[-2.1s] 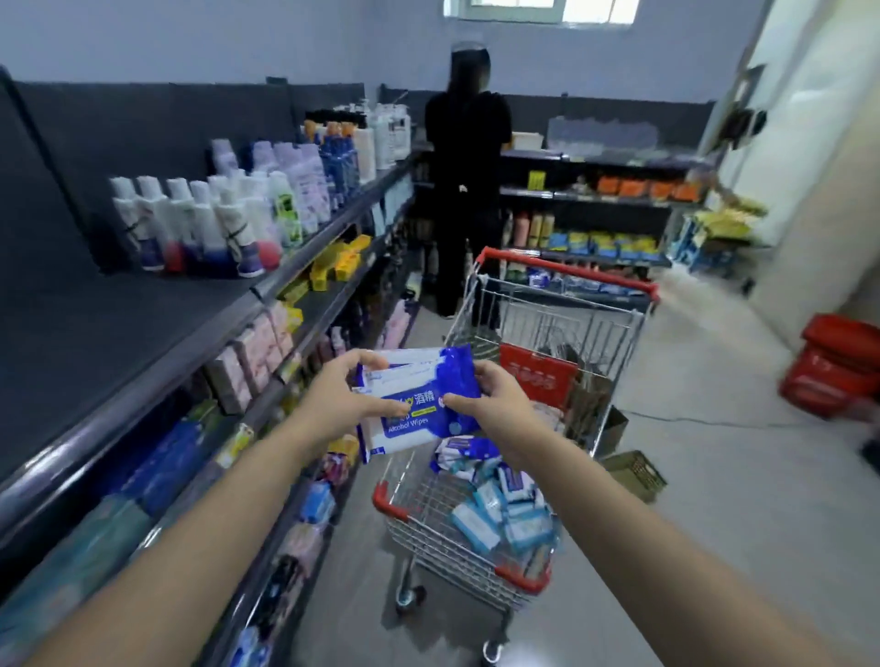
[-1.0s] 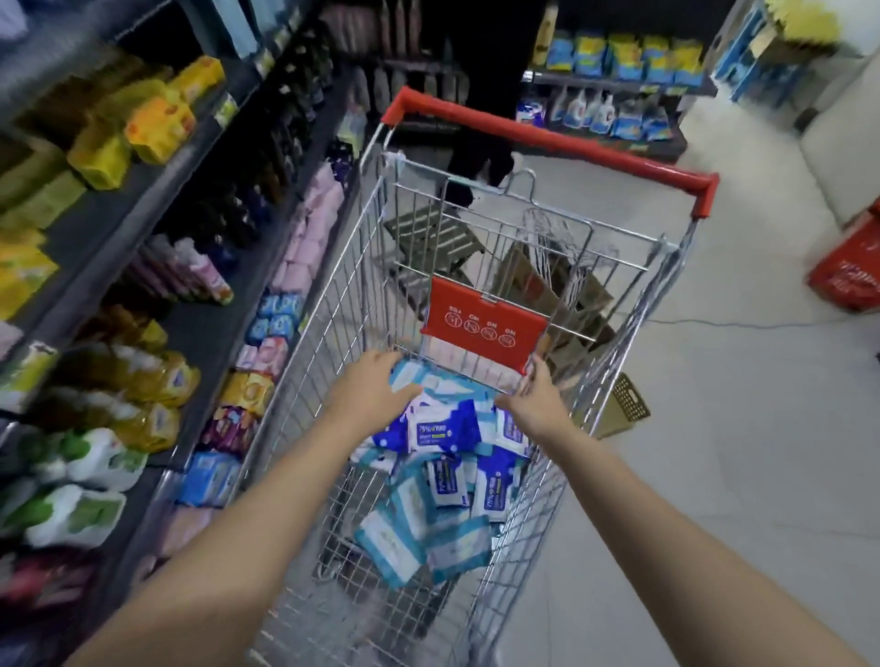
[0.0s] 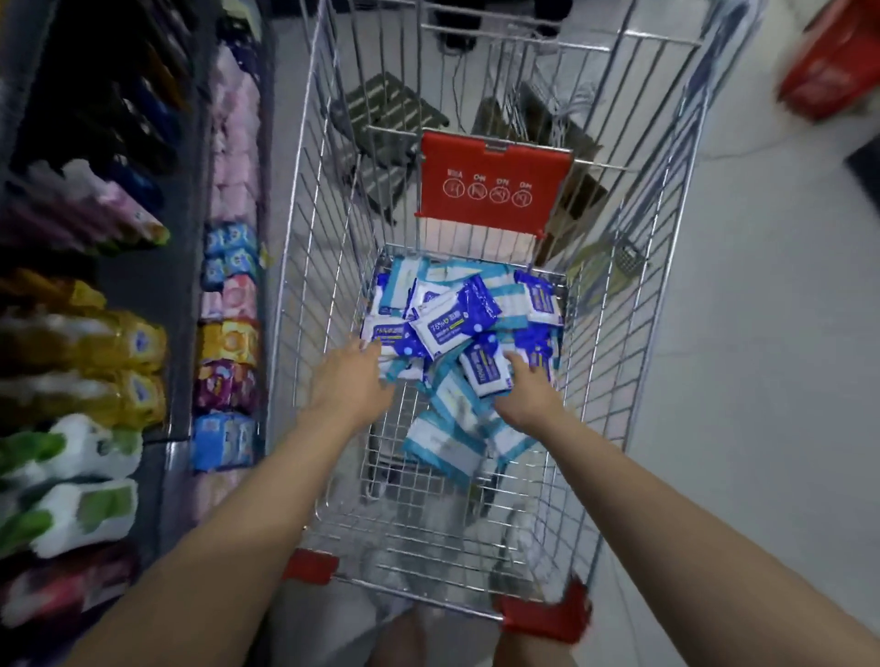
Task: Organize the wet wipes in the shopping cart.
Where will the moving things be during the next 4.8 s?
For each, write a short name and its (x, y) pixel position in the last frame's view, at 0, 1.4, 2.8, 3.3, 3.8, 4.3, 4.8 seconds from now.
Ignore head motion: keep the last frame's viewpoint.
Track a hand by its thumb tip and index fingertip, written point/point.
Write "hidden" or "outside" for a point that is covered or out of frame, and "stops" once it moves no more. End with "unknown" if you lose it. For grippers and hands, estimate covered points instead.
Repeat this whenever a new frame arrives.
bunch of blue alcohol wipe packs: (451, 315) (451, 315) (453, 309) (428, 347) stops
left hand: (393, 380)/(379, 349) (430, 429)/(434, 411) (455, 283)/(430, 263) (455, 309)/(433, 296) (452, 332)/(429, 314) (454, 312)/(429, 305) (467, 315)/(458, 306)
right hand: (495, 399)/(508, 349) (478, 415)/(483, 411) (480, 288)/(492, 315) (471, 297)/(490, 290) (469, 331)/(478, 327) (499, 322)/(512, 324) (503, 313)/(537, 317)

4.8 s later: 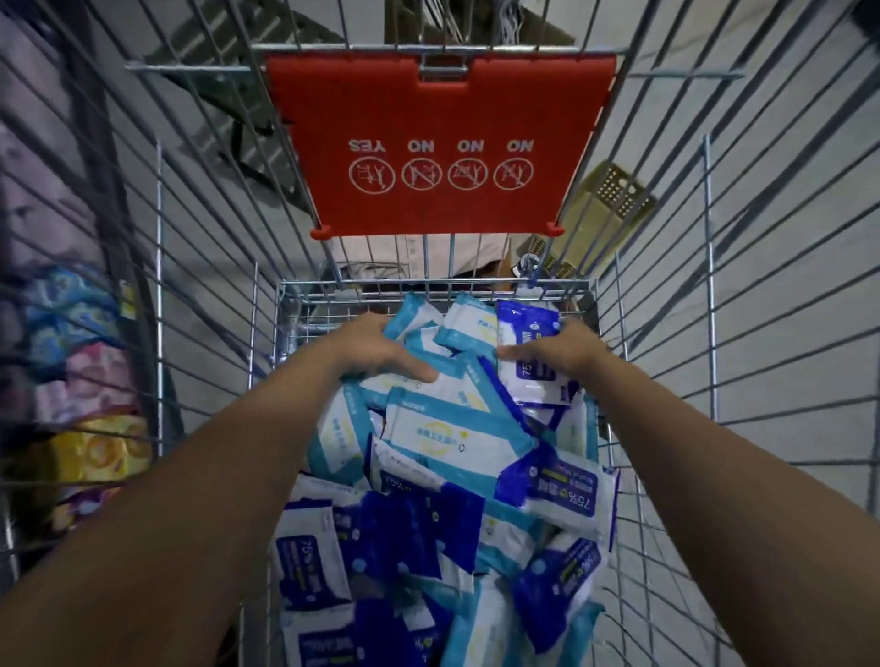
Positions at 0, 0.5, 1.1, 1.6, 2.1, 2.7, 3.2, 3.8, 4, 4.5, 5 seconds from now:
blue and white alcohol wipe pack: (533, 355) (530, 402) (516, 531) (440, 359) (454, 352) (533, 323) hidden hidden hidden hidden hidden
blue and white alcohol wipe pack: hidden hidden hidden (496, 424) (496, 424) (510, 371) (545, 334) (545, 334) (551, 334) (544, 325) (537, 336)
teal and white wipe pack: hidden (391, 372) (384, 363) (346, 367) (370, 448) hidden hidden hidden hidden hidden hidden
left hand: (441, 379)/(422, 351) (384, 444)/(392, 403) (414, 389)/(389, 352) (334, 373)/(329, 366) (391, 348)/(380, 333) (505, 384)/(493, 348) (477, 323)/(473, 298) (523, 353)/(499, 296) (523, 357)/(498, 309) (499, 334)/(505, 327) (535, 328)/(512, 316)
right hand: (497, 350)/(549, 336) (513, 439)/(493, 407) (457, 533)/(479, 502) (461, 364)/(483, 323) (479, 343)/(490, 343) (579, 359)/(567, 363) (532, 389)/(546, 373) (509, 401)/(517, 396) (530, 387)/(542, 385) (539, 352)/(579, 333) (521, 334)/(519, 334)

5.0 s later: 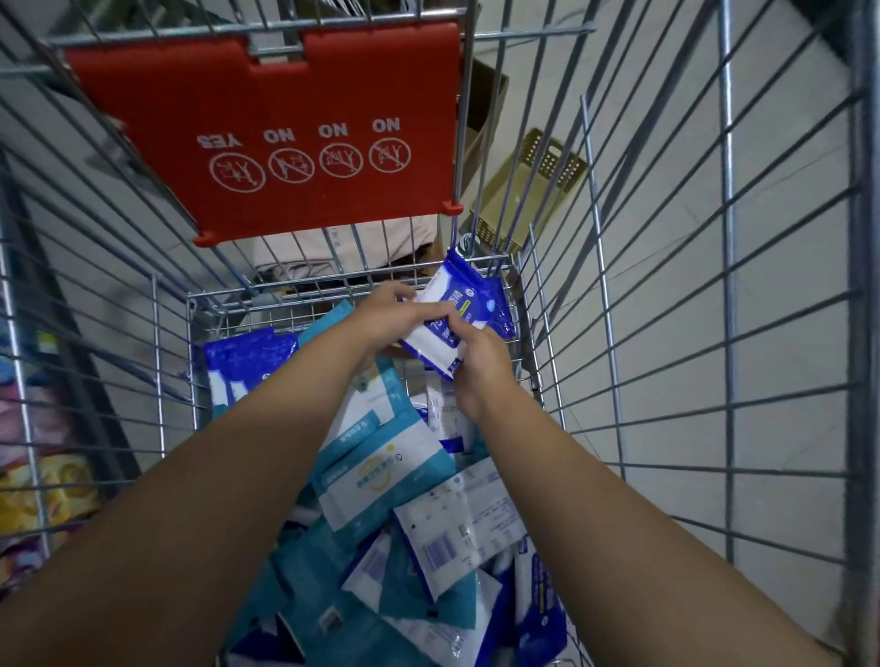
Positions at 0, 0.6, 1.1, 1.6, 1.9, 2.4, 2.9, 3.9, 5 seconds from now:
blue and white alcohol wipe pack: (451, 316) (471, 311) (439, 301) hidden hidden hidden hidden hidden hidden
blue and white alcohol wipe pack: (443, 410) (448, 401) (457, 349) (449, 325) (444, 302) (446, 335) (465, 311) (473, 304) (473, 304)
small bunch of blue alcohol wipe packs: (250, 366) (250, 366) (250, 366) (250, 366) (250, 366) (250, 366) (250, 366) (281, 359) (354, 240)
blue and white alcohol wipe pack: hidden hidden hidden (430, 416) (430, 416) (430, 416) (430, 416) (430, 416) (433, 379)
teal and white wipe pack: hidden hidden hidden hidden hidden hidden hidden (234, 492) (294, 478)
left hand: (452, 308)/(431, 299) (442, 303)/(458, 287) (457, 382)/(442, 359) (434, 350)/(412, 292) (425, 292)/(386, 271) (443, 358)/(437, 294) (428, 329)/(420, 284) (301, 389)/(197, 371) (359, 216)/(347, 196)
right hand: (440, 316)/(442, 316) (453, 381)/(479, 352) (475, 320)/(493, 314) (481, 328)/(481, 309) (472, 324)/(489, 312) (459, 352)/(469, 339) (456, 346)/(482, 336) (322, 441)/(327, 430) (452, 359)/(460, 369)

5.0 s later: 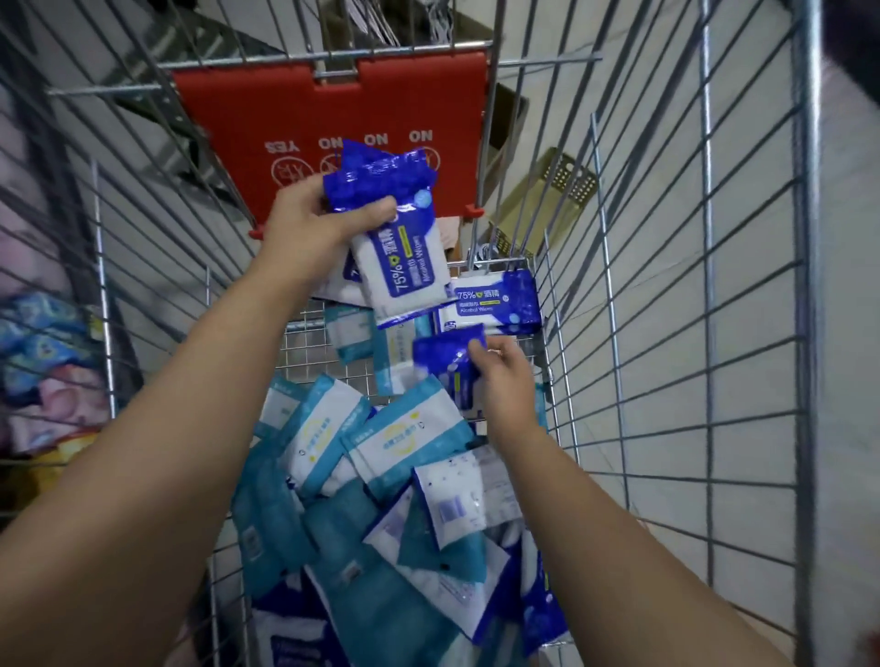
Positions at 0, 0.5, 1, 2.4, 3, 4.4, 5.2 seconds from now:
small bunch of blue alcohol wipe packs: (388, 234) (482, 293) (488, 297) (480, 313) (491, 298) hidden hidden
blue and white alcohol wipe pack: (451, 364) (471, 380) (490, 394) (469, 392) (486, 379) (507, 314) (507, 314)
blue and white alcohol wipe pack: (467, 492) (467, 492) (467, 492) (467, 492) (467, 492) (466, 440) (485, 269)
left hand: (394, 210)/(386, 192) (465, 270)/(465, 279) (463, 288)/(464, 295) (445, 348)/(441, 303) (460, 345)/(433, 328) (467, 328)/(451, 319) (480, 278)/(439, 249)

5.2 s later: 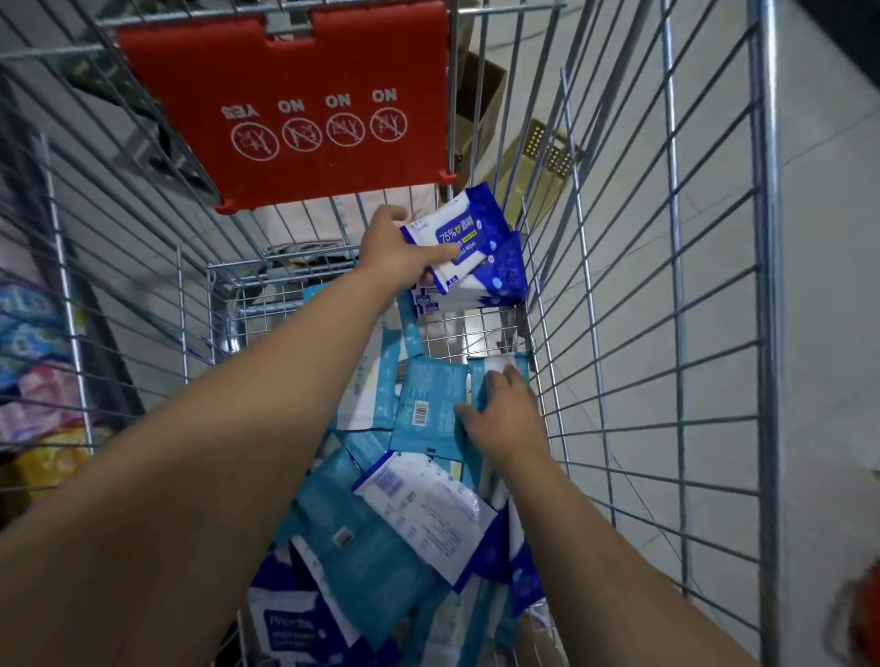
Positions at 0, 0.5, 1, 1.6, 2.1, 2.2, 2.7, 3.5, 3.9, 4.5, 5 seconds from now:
teal and white wipe pack: (369, 378) (369, 378) (329, 379) (331, 288) (262, 277) (260, 283) (302, 287) (290, 274) hidden hidden hidden
teal and white wipe pack: (432, 408) (432, 408) (377, 366) (316, 349) (282, 353) (310, 346) (336, 347) (287, 319) (290, 288) (297, 296) hidden
teal and white wipe pack: (295, 403) (295, 403) (295, 403) (295, 403) (295, 403) (295, 403) (295, 403) (295, 403) (295, 403) (297, 409) (291, 304)
left hand: (457, 246)/(414, 219) (413, 232)/(389, 206) (363, 353)/(333, 341) (367, 308)/(327, 282) (299, 307)/(268, 284) (287, 307)/(250, 294) (287, 275)/(286, 247) (299, 351)/(310, 321) (269, 303)/(243, 289) (301, 431)/(282, 359) (274, 301)/(245, 248)
right hand: (463, 399)/(488, 371) (428, 403)/(467, 395) (414, 374)/(432, 350) (389, 354)/(387, 361) (349, 358)/(349, 356) (354, 352)/(357, 350) (374, 343)/(370, 334) (321, 294)/(314, 309) (324, 302)/(330, 274) (309, 406)/(328, 369) (329, 313)/(342, 274)

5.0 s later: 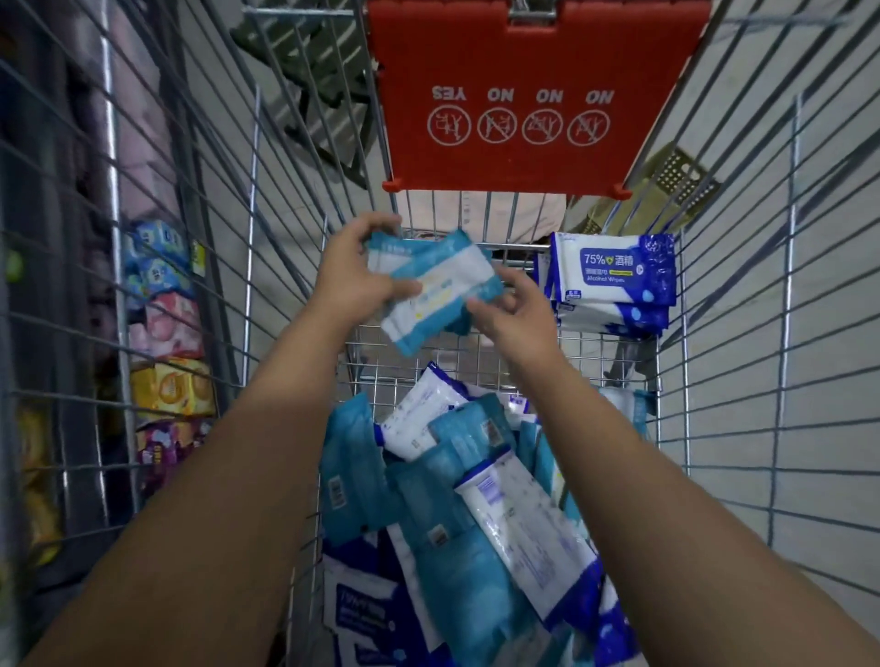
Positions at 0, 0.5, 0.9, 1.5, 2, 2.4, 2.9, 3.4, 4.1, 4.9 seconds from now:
blue and white alcohol wipe pack: (531, 536) (531, 536) (531, 536) (531, 536) (531, 536) (531, 536) (531, 536) (530, 411) (611, 266) (626, 253)
blue and white alcohol wipe pack: (424, 410) (424, 410) (420, 412) (614, 249) (638, 265) (631, 267) (596, 273) (612, 263) hidden hidden
teal and white wipe pack: (440, 293) (435, 274) (443, 273) (431, 276) stops
left hand: (416, 286)/(400, 228) (412, 273)/(379, 230) (418, 259)/(392, 232) (595, 251)/(589, 232) (647, 319)/(577, 207) (606, 290)/(601, 259) (573, 266)/(550, 263) (517, 267)/(509, 234) (561, 251)/(566, 250) (500, 433)/(486, 407)
right hand: (466, 309)/(483, 272) (452, 404)/(479, 391) (424, 421)/(447, 399) (620, 266)/(617, 252) (618, 320)/(666, 302) (626, 318)/(685, 311) (564, 331)/(577, 301) (527, 384)/(558, 385) (667, 305)/(616, 304) (528, 456)/(556, 420)

